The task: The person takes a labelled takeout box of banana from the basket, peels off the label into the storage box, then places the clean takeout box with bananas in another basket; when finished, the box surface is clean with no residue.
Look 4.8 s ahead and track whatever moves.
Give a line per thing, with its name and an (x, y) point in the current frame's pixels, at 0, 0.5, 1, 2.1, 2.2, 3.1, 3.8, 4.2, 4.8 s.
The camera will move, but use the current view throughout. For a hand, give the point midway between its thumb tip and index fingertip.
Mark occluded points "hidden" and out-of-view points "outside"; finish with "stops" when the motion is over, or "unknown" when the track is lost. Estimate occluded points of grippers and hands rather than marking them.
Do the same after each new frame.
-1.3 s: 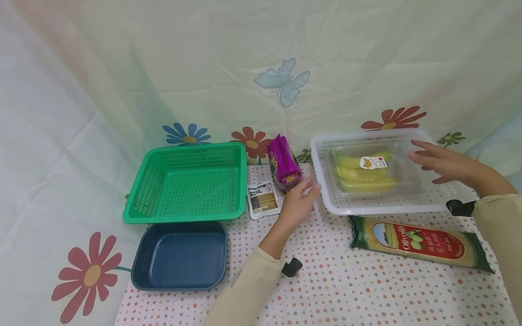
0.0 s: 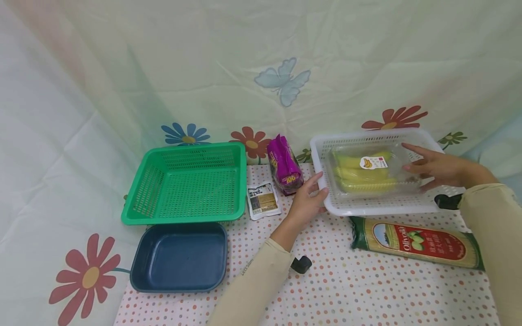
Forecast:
clear plastic takeout box of bananas: (371, 170) (376, 169) (385, 169) (400, 193) (399, 198) (377, 240) (330, 249) (307, 253) (297, 258)
white banana sticker label: (374, 163) (377, 160) (385, 158) (401, 182) (399, 188) (377, 230) (327, 239) (303, 243) (294, 251)
left hand: (336, 180) (337, 179) (337, 179) (335, 183) (335, 183) (319, 184) (290, 208) (276, 215) (272, 227)
right hand: (416, 156) (422, 153) (436, 151) (460, 170) (457, 175) (434, 212) (385, 222) (357, 227) (343, 235)

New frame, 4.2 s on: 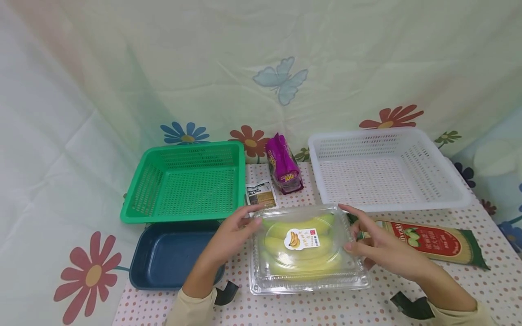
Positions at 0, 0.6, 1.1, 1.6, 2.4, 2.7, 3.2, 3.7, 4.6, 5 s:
clear plastic takeout box of bananas: (305, 249) (296, 255) (297, 256) (297, 254) stops
white banana sticker label: (302, 239) (293, 248) stops
left hand: (275, 213) (271, 224) (274, 226) (274, 223) stops
right hand: (354, 224) (341, 232) (342, 234) (341, 232) (339, 232) (333, 229) (316, 238) stops

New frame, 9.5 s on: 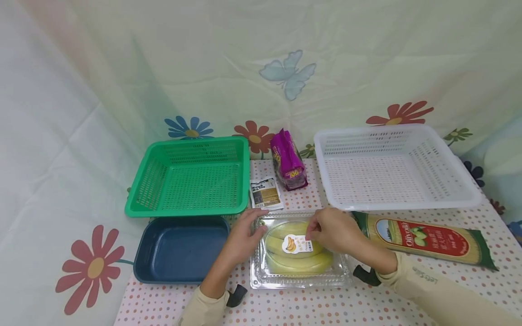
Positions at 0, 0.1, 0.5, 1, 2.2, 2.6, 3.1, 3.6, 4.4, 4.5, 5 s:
right hand: (321, 237) (323, 237) (324, 235) (320, 234) (318, 239) (322, 239) (317, 237) (318, 241) (321, 248) (321, 249) (320, 253)

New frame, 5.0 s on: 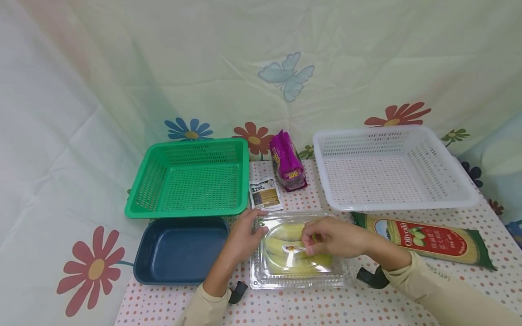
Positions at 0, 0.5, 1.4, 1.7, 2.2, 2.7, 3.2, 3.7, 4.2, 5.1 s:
white banana sticker label: (295, 249) (297, 250) (299, 247) (302, 246) (295, 238) (259, 223) (215, 222) (177, 232) (167, 243) (171, 253)
left hand: (280, 221) (279, 220) (280, 220) (280, 220) (275, 215) (218, 215) (142, 223) (153, 235) (160, 238) (157, 241)
right hand: (320, 253) (320, 255) (319, 248) (321, 240) (307, 239) (273, 224) (228, 222) (192, 234) (181, 244) (184, 251)

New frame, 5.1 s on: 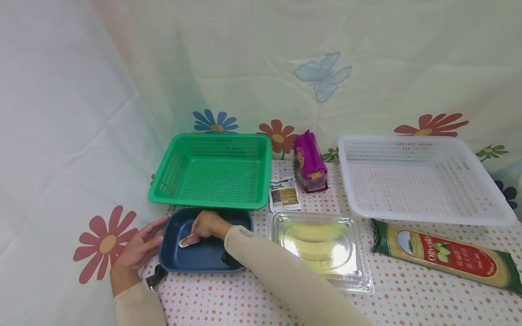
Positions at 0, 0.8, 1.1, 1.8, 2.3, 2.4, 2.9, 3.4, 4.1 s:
left hand: (177, 228) (178, 228) (178, 228) (178, 228) (177, 228) (178, 228) (179, 226) (167, 215) (260, 215)
right hand: (202, 241) (205, 244) (205, 243) (209, 246) (214, 243) (218, 238) (265, 218) (329, 212) (372, 226)

